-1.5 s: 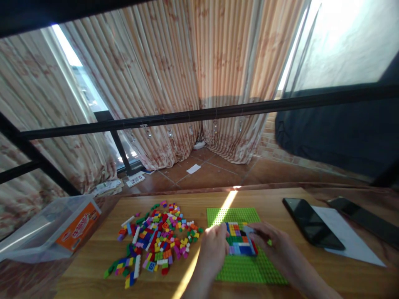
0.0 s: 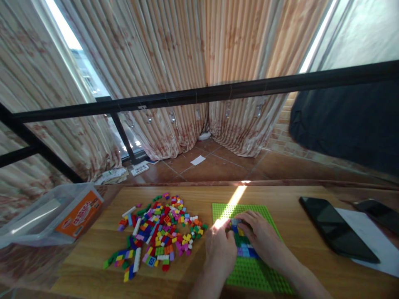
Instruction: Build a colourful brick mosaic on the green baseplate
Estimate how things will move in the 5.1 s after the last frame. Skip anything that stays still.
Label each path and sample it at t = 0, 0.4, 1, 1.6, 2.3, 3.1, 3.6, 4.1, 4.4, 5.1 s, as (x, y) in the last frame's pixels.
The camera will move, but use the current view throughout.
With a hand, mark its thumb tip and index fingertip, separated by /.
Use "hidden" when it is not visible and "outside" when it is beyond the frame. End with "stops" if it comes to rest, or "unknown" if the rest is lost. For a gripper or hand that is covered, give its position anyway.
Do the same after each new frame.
long white brick: (137, 259) (137, 259) (137, 259) (137, 259) (137, 259) (137, 259) (137, 259) (137, 259) (137, 259) (140, 244)
left hand: (229, 232)/(232, 223) (231, 236)/(232, 223) (231, 237)/(232, 225) (232, 241)/(231, 226) (231, 237)/(234, 228) (232, 238)/(235, 219) (237, 248)/(232, 218) (115, 288)/(120, 276) (132, 270)/(134, 267) (132, 253)/(135, 253)

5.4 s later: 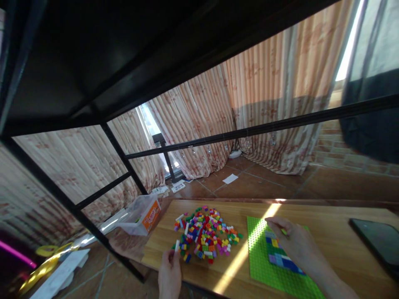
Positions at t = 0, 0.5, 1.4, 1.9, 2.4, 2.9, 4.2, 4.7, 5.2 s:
long white brick: (177, 246) (187, 240) (242, 236) (280, 234) stops
left hand: (176, 251)/(177, 253) (186, 244)/(187, 246) (259, 235)/(266, 243) (265, 226)/(270, 222) (275, 229)/(276, 224) (275, 229)/(277, 225) (261, 229)/(266, 229) (204, 225)/(204, 223) (198, 232)/(199, 232)
right hand: (269, 222)/(264, 223) (261, 229)/(257, 231) (292, 247)/(288, 252) (290, 231)/(286, 238) (290, 234)/(284, 237) (290, 232)/(287, 242) (290, 257)/(292, 237) (296, 248)/(293, 237) (300, 252)/(297, 243)

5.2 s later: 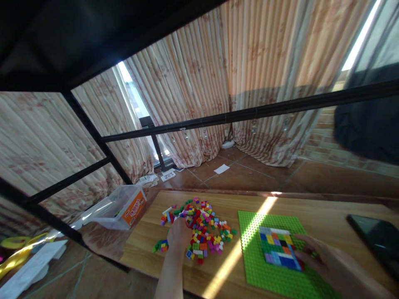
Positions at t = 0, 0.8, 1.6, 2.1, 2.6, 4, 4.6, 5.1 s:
long red brick: hidden hidden hidden hidden (227, 213) (238, 221) (282, 233) (278, 233)
small light blue brick: hidden hidden hidden hidden (231, 216) hidden (224, 221) (224, 221)
left hand: (186, 229)/(188, 228) (187, 227)/(190, 225) (189, 227)/(193, 226) (191, 224)/(194, 225) (235, 218)/(234, 220) (236, 218)/(237, 214) (256, 226)/(260, 222) (266, 225)/(273, 228)
right hand: (297, 251)/(292, 240) (298, 252)/(294, 243) (299, 251)/(294, 243) (339, 232)/(337, 229) (313, 224)/(300, 219) (245, 226)/(238, 226) (294, 235)/(287, 237) (290, 234)/(283, 235)

